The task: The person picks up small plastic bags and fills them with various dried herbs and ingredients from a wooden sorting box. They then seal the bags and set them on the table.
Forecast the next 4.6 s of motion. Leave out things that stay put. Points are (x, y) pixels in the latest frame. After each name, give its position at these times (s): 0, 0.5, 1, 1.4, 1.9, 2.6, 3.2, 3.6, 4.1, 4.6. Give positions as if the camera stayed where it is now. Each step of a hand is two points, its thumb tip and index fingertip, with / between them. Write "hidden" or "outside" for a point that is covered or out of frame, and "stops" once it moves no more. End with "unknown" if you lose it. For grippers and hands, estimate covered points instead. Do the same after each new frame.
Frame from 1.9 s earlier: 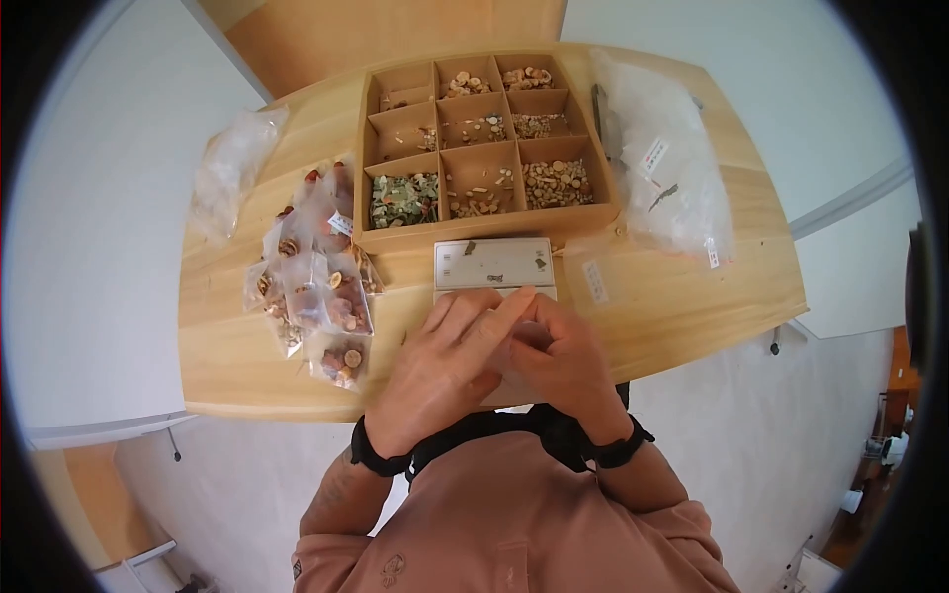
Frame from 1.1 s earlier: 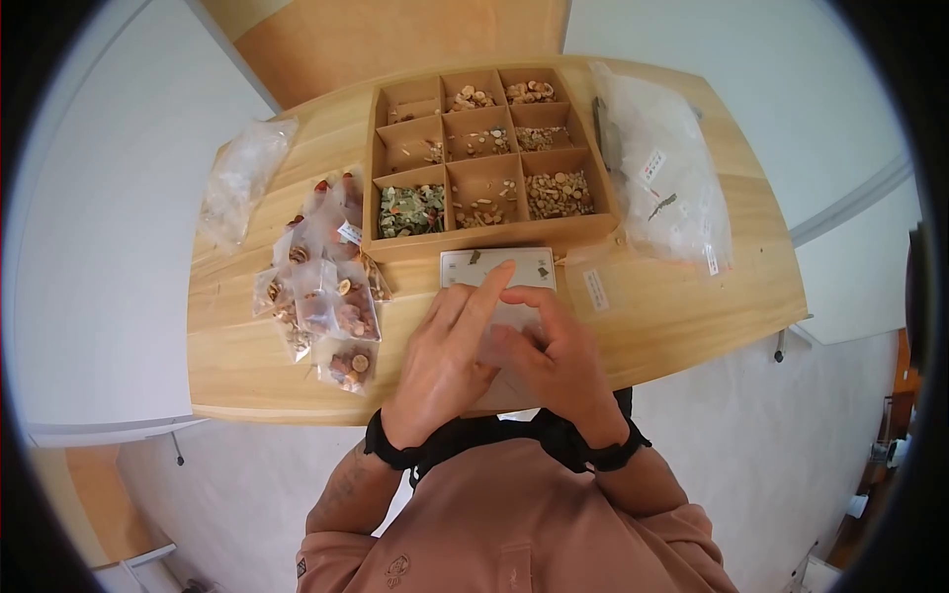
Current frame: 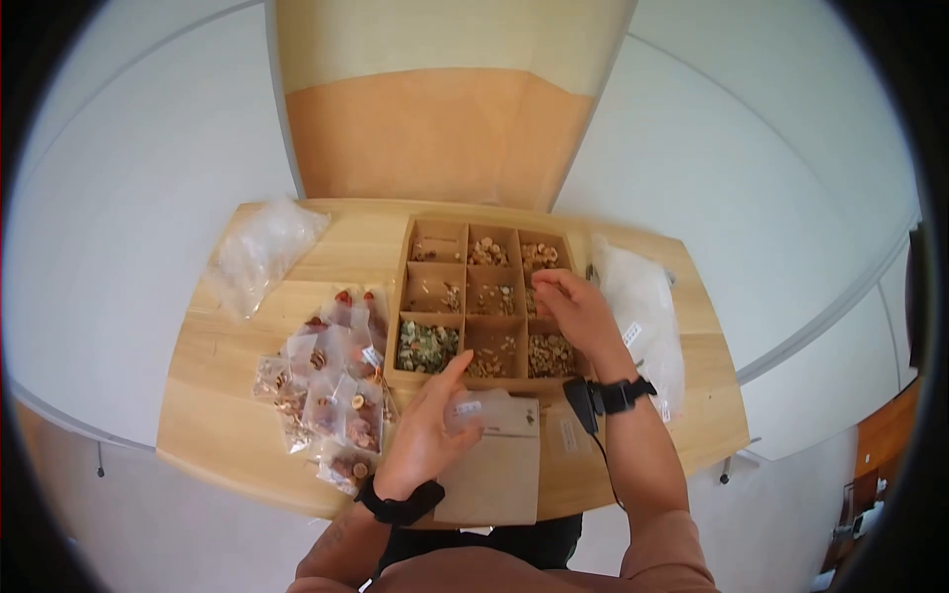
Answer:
small clear plastic bag: (477, 408) (460, 413) (474, 407) (478, 408) hidden hidden (491, 374) (479, 340) (480, 362) (480, 361)
handful of dried brown slices: hidden hidden hidden hidden hidden (520, 227) (533, 230) (549, 259) (536, 326) (532, 337)
left hand: (472, 428)/(462, 353) (472, 430)/(465, 355) (464, 429)/(455, 353) (469, 423)/(457, 354) (486, 481)/(510, 415) (519, 496)/(523, 471) (480, 387)/(478, 328) (478, 360)/(459, 300) (477, 375)/(473, 312) (473, 375)/(469, 310)
right hand: (540, 286)/(535, 281) (477, 256)/(477, 240) (465, 258)/(464, 241) (462, 259)/(459, 243) (483, 237)/(483, 233) (504, 201)/(501, 205) (539, 208)/(532, 209) (560, 230)/(549, 230) (554, 288)/(539, 287) (549, 299)/(533, 300)

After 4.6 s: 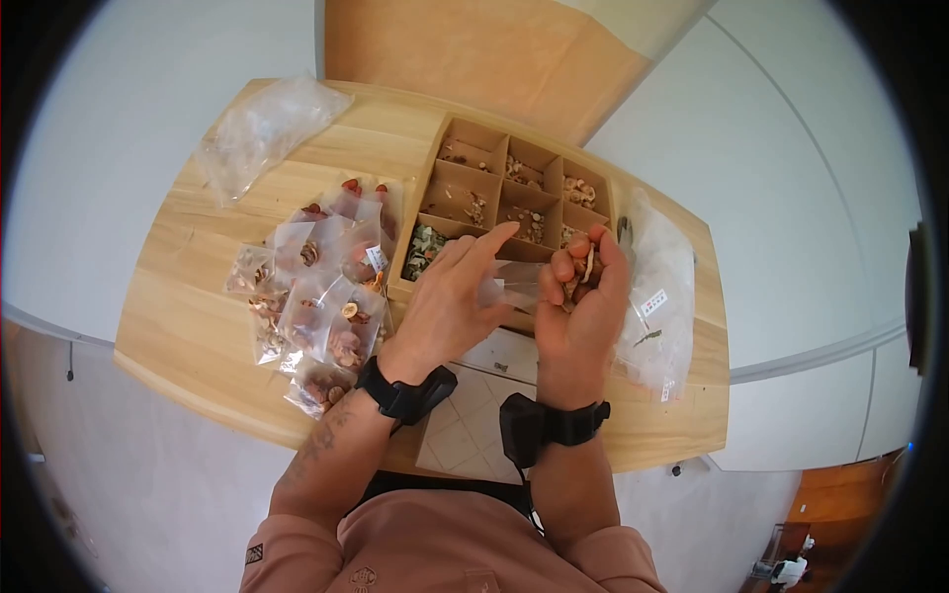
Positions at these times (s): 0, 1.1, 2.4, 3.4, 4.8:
small clear plastic bag: (512, 288) (497, 283) (502, 274) stops
handful of dried brown slices: (583, 274) (548, 274) (506, 274) (484, 278) (488, 278)
left hand: (498, 303)/(515, 225) (499, 296)/(505, 217) (503, 291)/(497, 212) (496, 290)/(489, 191) (492, 290)/(494, 202)
right hand: (613, 236)/(593, 232) (607, 234)/(587, 230) (617, 239)/(591, 230) (539, 226)/(528, 225) (490, 175)/(486, 165)

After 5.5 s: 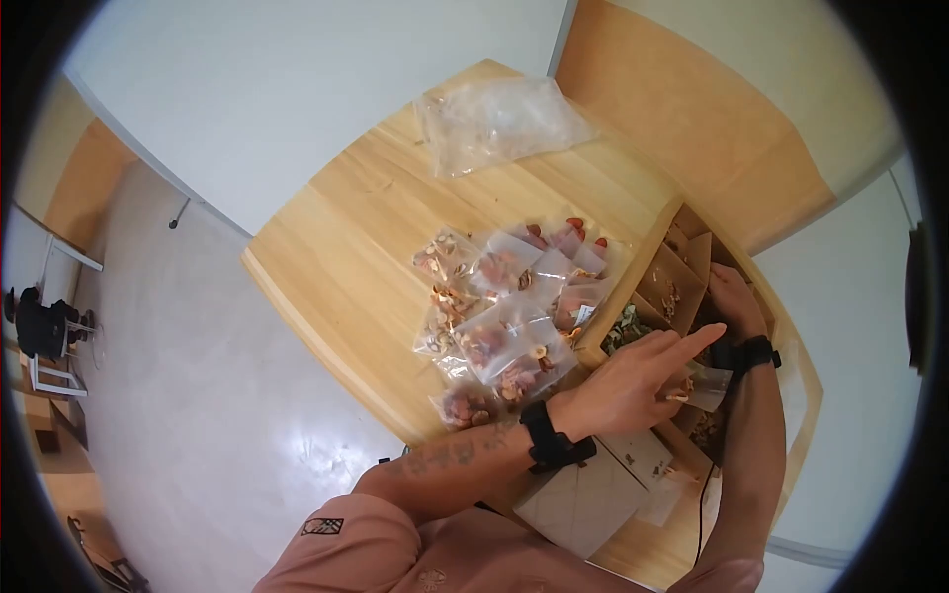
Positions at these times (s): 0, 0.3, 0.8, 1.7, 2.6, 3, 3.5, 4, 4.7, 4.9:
small clear plastic bag: (700, 385) (700, 388) (697, 386) (686, 393) (687, 392) (685, 394) (683, 394) (682, 394) (694, 383) (687, 386)
handful of dried brown slices: hidden hidden (773, 303) (748, 410) (744, 413) (731, 406) (718, 404) (705, 397) (695, 383) hidden
left hand: (667, 395)/(718, 319) (668, 396)/(717, 321) (672, 397)/(717, 327) (675, 401)/(720, 335) (678, 397)/(718, 329) (682, 396)/(722, 328) (680, 397)/(719, 336) stops
right hand: (702, 264)/(689, 274) (713, 254)/(713, 277) (793, 293)/(784, 290) (788, 390)/(777, 401) (792, 402)/(777, 407) (789, 395)/(773, 401) (789, 393)/(770, 399) (791, 392)/(771, 396) (751, 383)/(729, 384) (712, 372)/(696, 370)

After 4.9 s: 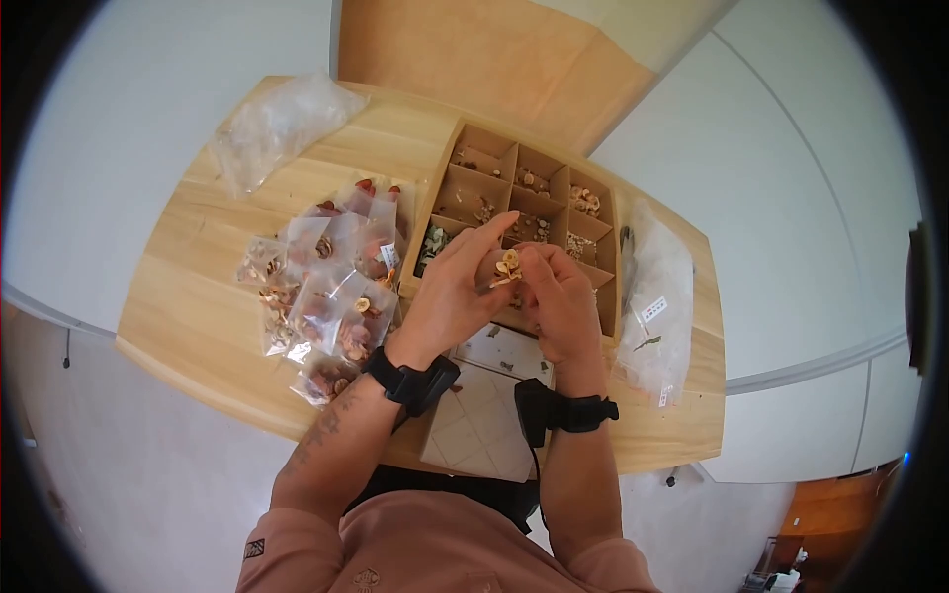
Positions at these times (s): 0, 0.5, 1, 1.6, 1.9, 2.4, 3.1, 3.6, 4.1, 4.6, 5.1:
small clear plastic bag: (510, 271) (509, 280) (512, 279) (511, 278) (511, 281) (505, 286) (519, 273) (515, 267) (523, 279) stops
left hand: (507, 285)/(510, 213) (501, 287)/(519, 217) (495, 293)/(524, 227) (501, 297)/(522, 224) (505, 299)/(523, 220) (499, 297)/(521, 218) (518, 294)/(516, 213) (518, 287)/(516, 214) (514, 295)/(529, 233) stops
right hand: (524, 247)/(516, 254) (514, 273)/(513, 263) (532, 257)/(518, 249) (534, 253)/(523, 247) (528, 253)/(525, 241) (516, 258)/(514, 253) (600, 249)/(582, 254) (612, 255)/(593, 258) (655, 240)/(636, 244) (636, 233)/(611, 238) (632, 234)/(603, 239)

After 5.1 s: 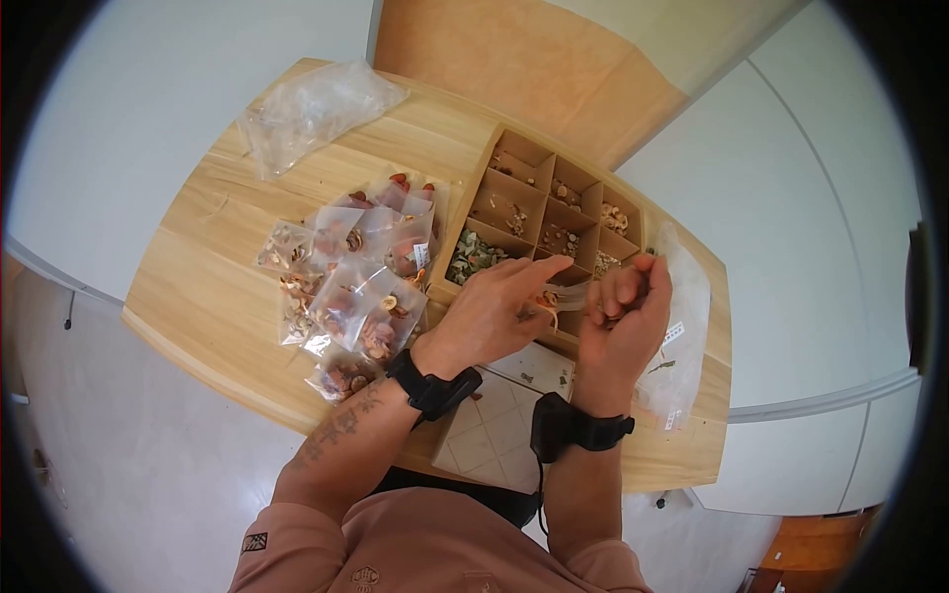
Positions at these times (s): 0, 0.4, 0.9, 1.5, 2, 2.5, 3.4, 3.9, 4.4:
left hand: (537, 312)/(568, 255) (538, 316)/(571, 266) (537, 320)/(571, 272) (536, 323)/(567, 276) stops
right hand: (668, 261)/(641, 263) (668, 259)/(641, 263) (659, 260)/(634, 264) (645, 265)/(622, 270) (644, 268)/(621, 271) unknown

